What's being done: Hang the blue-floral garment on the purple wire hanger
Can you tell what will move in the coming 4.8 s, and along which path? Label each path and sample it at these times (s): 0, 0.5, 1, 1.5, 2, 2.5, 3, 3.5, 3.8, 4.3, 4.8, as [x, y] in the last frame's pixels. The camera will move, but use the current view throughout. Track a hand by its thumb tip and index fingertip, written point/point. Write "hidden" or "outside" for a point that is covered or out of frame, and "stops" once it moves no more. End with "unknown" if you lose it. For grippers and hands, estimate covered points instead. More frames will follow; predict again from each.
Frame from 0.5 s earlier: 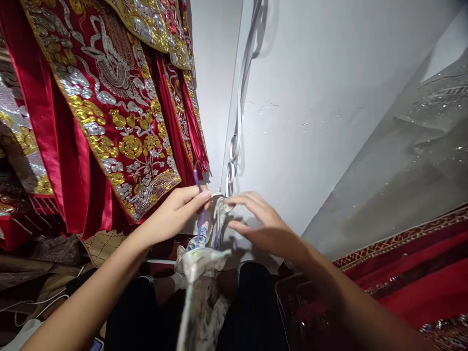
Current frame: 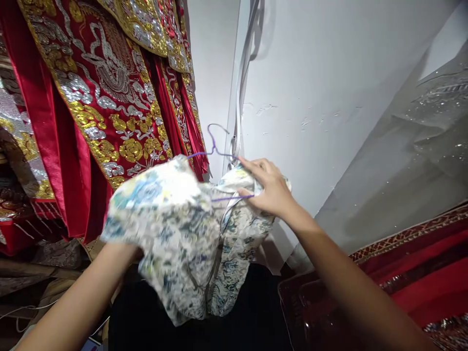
white and blue floral garment: [196, 236] [228, 236] [214, 234] [214, 234] [226, 224] [226, 223] [227, 231] [222, 229] [222, 242] [220, 270] [211, 259]
purple wire hanger: [215, 162] [233, 177] stops
left hand: [156, 166]/[185, 176] [207, 261]/[203, 247] [203, 272]/[200, 252] [212, 282]/[210, 258] [221, 270]/[220, 261] [233, 271]/[239, 277] [234, 191]/[237, 193] [167, 223]/[168, 219] [180, 238]/[184, 241] [222, 282]/[214, 240] [198, 266]/[190, 270]
right hand: [240, 190]/[238, 160] [257, 244]/[247, 217] [223, 260]/[223, 276] [226, 262]/[229, 274] [225, 267]/[224, 283] [247, 179]/[246, 188] [238, 194]/[236, 207] [219, 250]/[219, 264] [215, 280]/[219, 297] [214, 259]/[210, 255] [232, 212]/[237, 215]

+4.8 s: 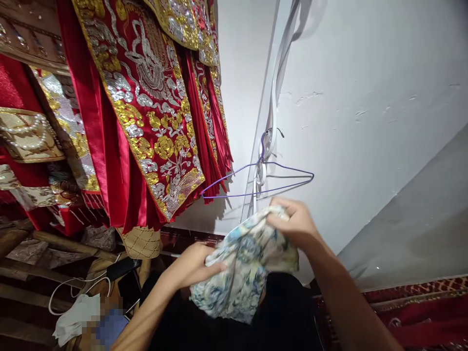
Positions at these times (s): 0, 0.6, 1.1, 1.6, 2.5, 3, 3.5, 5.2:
white and blue floral garment: [241, 265] [256, 256] [264, 268] [258, 265] [282, 243] [272, 242] [236, 268] [250, 241]
purple wire hanger: [261, 172] [261, 172] [282, 180] [277, 180] [265, 171] [265, 171] [209, 198] [282, 174]
left hand: [226, 270]/[218, 272] [211, 236]/[211, 241] [233, 190]/[242, 177] [235, 187]/[238, 187] [221, 175]/[227, 177] [223, 169]/[214, 185] [225, 182]/[221, 192] [238, 284]/[230, 262]
right hand: [266, 217]/[273, 220] [294, 214]/[294, 222] [299, 240]/[288, 238] [292, 230]/[288, 237] unknown

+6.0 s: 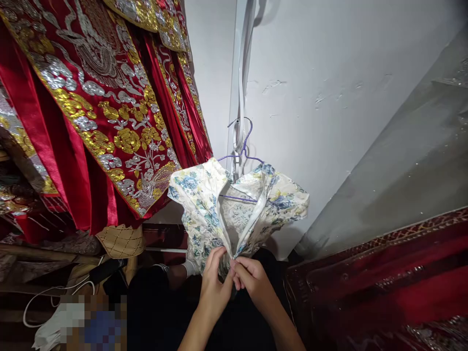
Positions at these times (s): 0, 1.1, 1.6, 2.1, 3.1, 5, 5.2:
white and blue floral garment: [234, 214] [237, 225] [231, 219] [244, 272] [218, 244] [252, 270] [242, 276]
purple wire hanger: [241, 163] [241, 163] [241, 163] [241, 163] [241, 163] [231, 180] [214, 196]
left hand: [227, 267]/[228, 254] [242, 173]/[237, 182] [173, 218]/[178, 211] [251, 260]/[252, 260] [179, 231]/[177, 235] [241, 167]/[239, 160] [230, 171]/[233, 179]
right hand: [231, 264]/[234, 282] [245, 186]/[243, 200] [242, 242]/[239, 258] [255, 232]/[236, 255] [249, 200]/[246, 203] [256, 234]/[249, 227] [236, 220]/[237, 233]

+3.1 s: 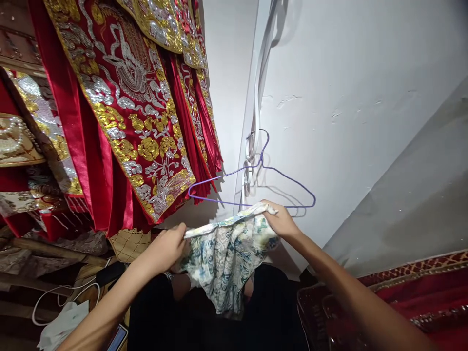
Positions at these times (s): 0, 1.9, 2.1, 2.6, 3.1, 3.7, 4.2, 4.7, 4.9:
white and blue floral garment: [228, 253] [270, 286] [258, 291] [188, 282] [226, 230] [233, 233] [225, 232] [228, 228] [239, 224]
purple wire hanger: [260, 176] [244, 192] [228, 205] [195, 215] [240, 165] [253, 170] stops
left hand: [189, 237]/[187, 242] [256, 176]/[254, 169] [246, 181]/[248, 189] [233, 181]/[240, 178] [191, 235]/[209, 234] [225, 266]/[215, 251] [229, 279]/[218, 260] [218, 275]/[201, 258] [237, 274]/[237, 274]
right hand: [261, 210]/[258, 213] [276, 248]/[267, 239] [251, 231]/[252, 244] [238, 232]/[236, 195] [279, 195]/[284, 163] [275, 219]/[262, 200] [252, 253]/[249, 270] [242, 267]/[246, 283] [236, 268]/[236, 284]

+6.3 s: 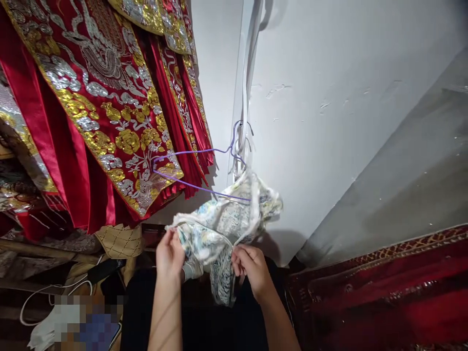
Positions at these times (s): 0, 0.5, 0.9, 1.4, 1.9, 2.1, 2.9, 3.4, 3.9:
white and blue floral garment: [225, 226] [233, 259] [229, 266] [217, 256] [228, 239] [243, 226] [249, 211] [204, 288] [230, 220]
purple wire hanger: [223, 164] [223, 164] [223, 164] [223, 164] [239, 168] [235, 163] [226, 143] [197, 207] [267, 154]
left hand: [174, 221]/[177, 226] [256, 276]/[263, 276] [211, 243]/[215, 255] [183, 264]/[178, 262] [190, 184]/[200, 171] [190, 180]/[199, 174] [204, 158]/[203, 156] [211, 193]/[205, 220] [167, 164]/[199, 177]

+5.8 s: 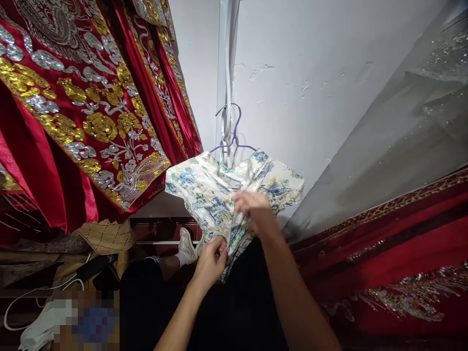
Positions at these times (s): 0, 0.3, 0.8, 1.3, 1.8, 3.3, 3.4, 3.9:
white and blue floral garment: [230, 200] [229, 201] [227, 210] [232, 203] [233, 251] [237, 218] [239, 216] [253, 201]
purple wire hanger: [233, 151] [233, 151] [233, 151] [233, 151] [233, 151] [237, 154] [239, 153] [248, 131]
left hand: [227, 249]/[226, 255] [228, 236]/[233, 237] [210, 164]/[211, 165] [180, 199]/[181, 205] [238, 210]/[242, 213] [194, 170]/[205, 161] [193, 167]/[202, 159] [185, 147]/[184, 136]
right hand: [234, 194]/[231, 203] [241, 172]/[234, 182] [233, 191]/[231, 201] [244, 223]/[240, 236] [251, 207]/[225, 219] [285, 191]/[295, 161] [292, 185]/[289, 175] [294, 146]/[286, 157]

